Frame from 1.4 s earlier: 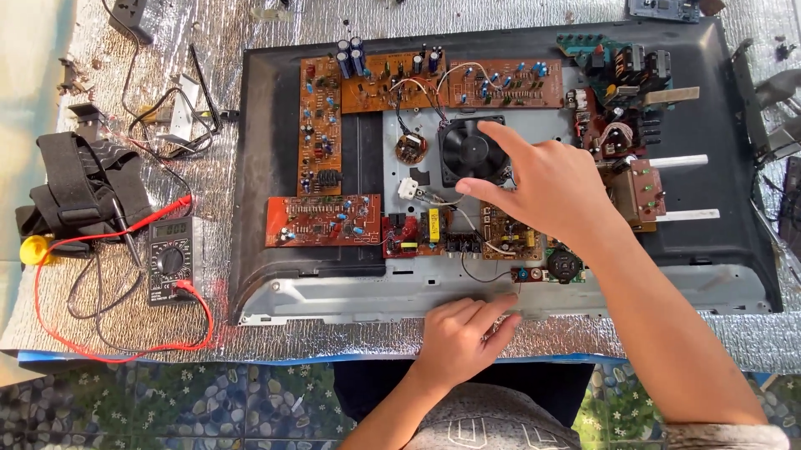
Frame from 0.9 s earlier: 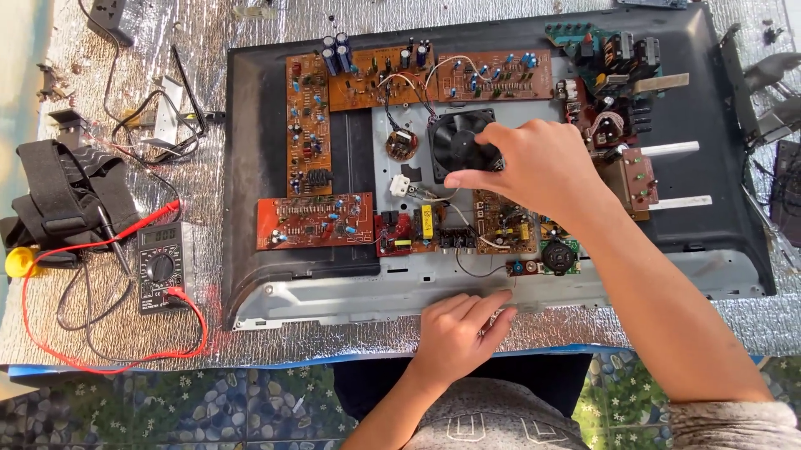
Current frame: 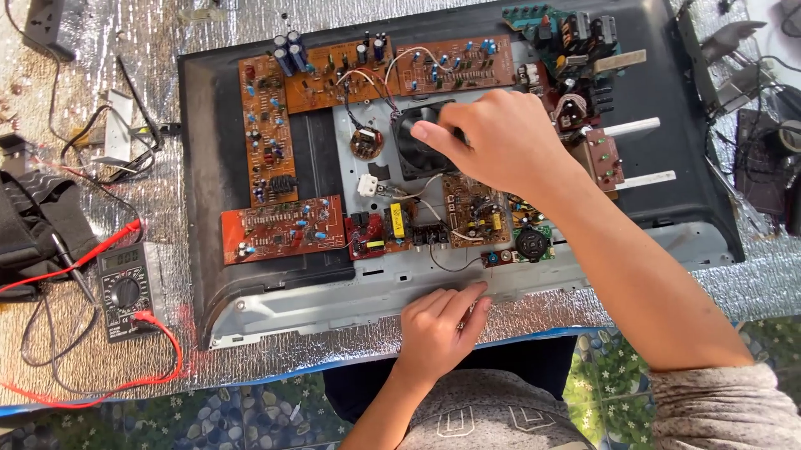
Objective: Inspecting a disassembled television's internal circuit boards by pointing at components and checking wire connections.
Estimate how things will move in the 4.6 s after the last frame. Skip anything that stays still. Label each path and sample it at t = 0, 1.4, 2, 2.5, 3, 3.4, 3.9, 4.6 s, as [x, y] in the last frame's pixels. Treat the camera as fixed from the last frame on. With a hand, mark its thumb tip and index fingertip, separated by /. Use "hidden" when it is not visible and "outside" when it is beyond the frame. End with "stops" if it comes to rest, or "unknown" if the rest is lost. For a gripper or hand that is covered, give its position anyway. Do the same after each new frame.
left hand: [486, 298]/[486, 289] [485, 298]/[485, 290] [535, 303]/[527, 266] [548, 288]/[524, 244] stops
right hand: [418, 135]/[439, 121] [413, 149]/[429, 104] [416, 147]/[451, 134] [408, 144]/[434, 118] [409, 143]/[444, 129] [423, 123]/[460, 145] [420, 123]/[462, 154] [410, 129]/[417, 136]

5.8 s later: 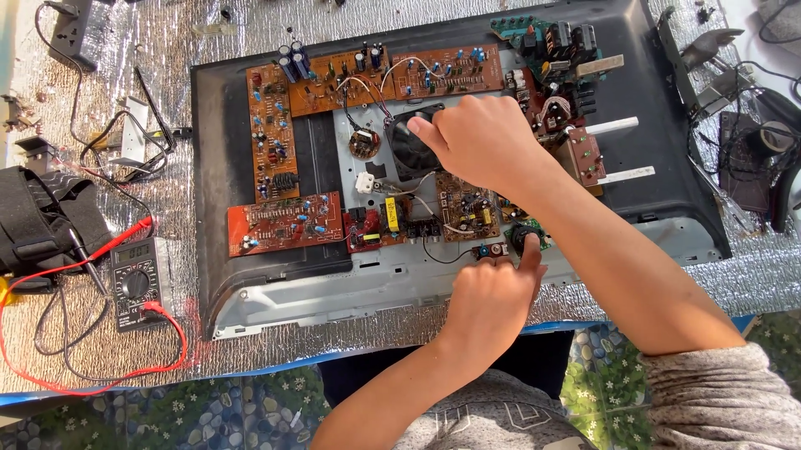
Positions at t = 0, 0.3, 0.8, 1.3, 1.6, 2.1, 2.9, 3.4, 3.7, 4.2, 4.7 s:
left hand: [543, 273]/[534, 241] [540, 267]/[532, 242] [538, 267]/[533, 242] [539, 273]/[535, 242] [536, 291]/[530, 246] [388, 157]/[396, 91] [383, 128]/[406, 67] [337, 130]/[361, 47] [332, 136]/[357, 56] [321, 116]/[316, 47] [320, 119]/[313, 44]
right hand: [414, 125]/[442, 146] [406, 118]/[414, 140] [415, 124]/[439, 140] [415, 134]/[440, 130] [426, 127]/[462, 135] [480, 131]/[463, 86] [445, 115]/[429, 67] [446, 103]/[427, 57] [445, 96]/[426, 58] [443, 103]/[423, 71] [443, 108]/[424, 77]

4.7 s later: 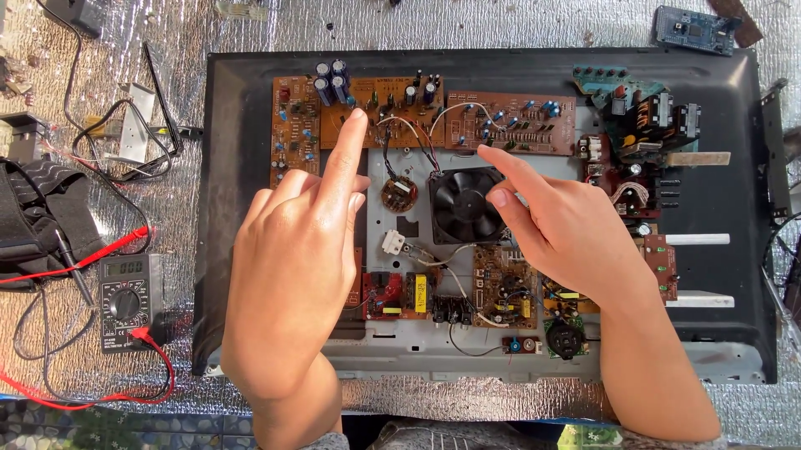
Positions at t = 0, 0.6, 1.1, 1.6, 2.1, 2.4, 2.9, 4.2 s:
left hand: [353, 203]/[359, 118] [364, 200]/[373, 121] [371, 214]/[404, 136] [367, 219]/[403, 140] [377, 216]/[407, 140] [380, 217]/[412, 141] [382, 217]/[419, 144] [361, 232]/[414, 145]
right hand: [503, 198]/[486, 151] [501, 200]/[480, 163] [496, 208]/[478, 161] [487, 218]/[471, 158] [490, 217]/[476, 152] [486, 220]/[475, 156] [487, 219]/[474, 159] [489, 205]/[472, 163]

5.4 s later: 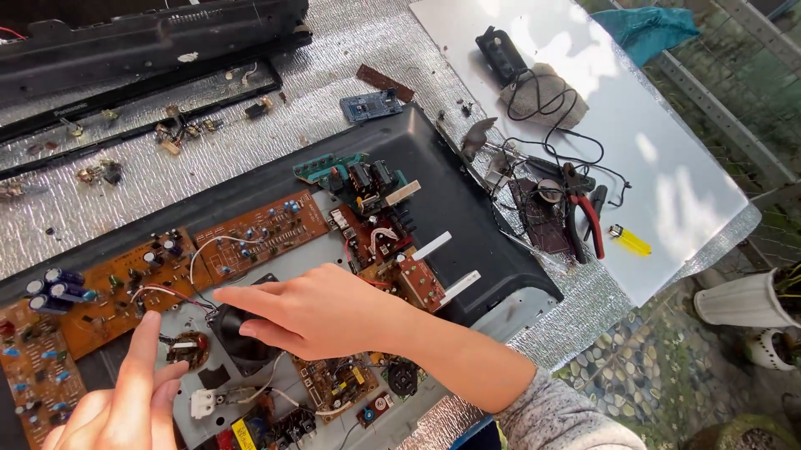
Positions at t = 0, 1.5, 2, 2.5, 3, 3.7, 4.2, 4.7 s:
left hand: [172, 384]/[156, 303] [188, 390]/[163, 307] [183, 395]/[166, 309] [160, 404]/[167, 311] [239, 356]/[226, 286] [235, 350]/[222, 286] [236, 351]/[235, 332] [224, 358]/[242, 346]
right hand: [248, 330]/[223, 297] [248, 331]/[222, 302] [250, 328]/[226, 297] [254, 315]/[222, 290] [255, 321]/[235, 293] [283, 309]/[247, 291] [280, 306]/[251, 291] [277, 305]/[244, 294]

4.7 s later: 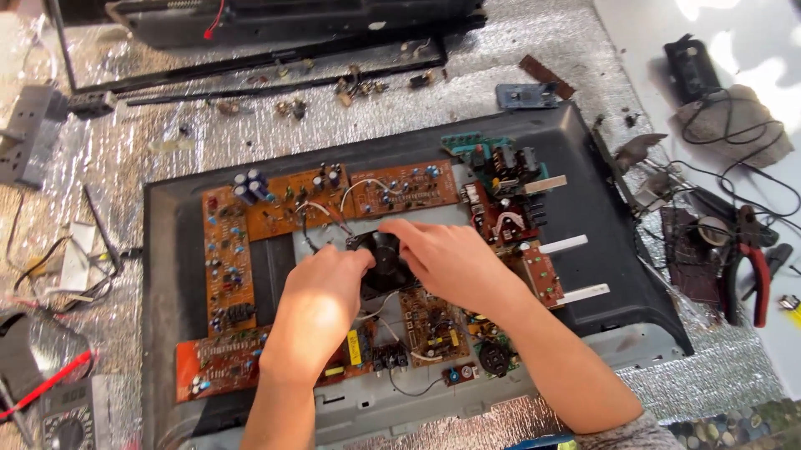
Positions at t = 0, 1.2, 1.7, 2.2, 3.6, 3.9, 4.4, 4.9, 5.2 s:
left hand: [354, 280]/[367, 277] [355, 277]/[369, 257] [360, 279]/[371, 264] [347, 272]/[365, 253] [352, 276]/[360, 245] stops
right hand: [411, 251]/[387, 232] [406, 261]/[378, 236] [404, 265]/[375, 240] [405, 256]/[380, 232] [415, 245]/[391, 206] stops

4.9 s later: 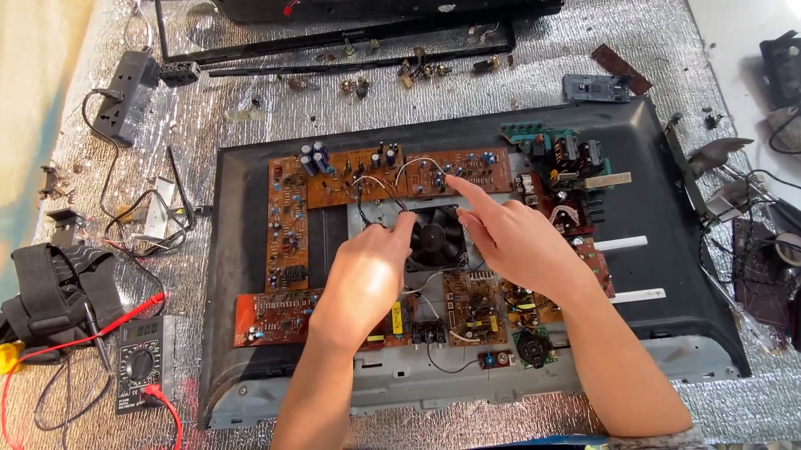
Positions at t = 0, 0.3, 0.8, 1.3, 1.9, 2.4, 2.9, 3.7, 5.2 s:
left hand: [405, 251]/[409, 226] [404, 251]/[409, 225] [404, 253]/[409, 225] [399, 252]/[407, 226] [393, 249]/[397, 230] [391, 247]/[395, 236] [392, 248]/[396, 233] [395, 251]/[397, 233] [395, 253]/[399, 227]
right hand: [470, 222]/[449, 183] [471, 224]/[451, 183] [470, 225]/[451, 185] [485, 211]/[469, 163] [492, 226]/[483, 185] [491, 228]/[481, 188] [490, 228]/[479, 189] [486, 237]/[472, 199] [490, 229]/[475, 182]

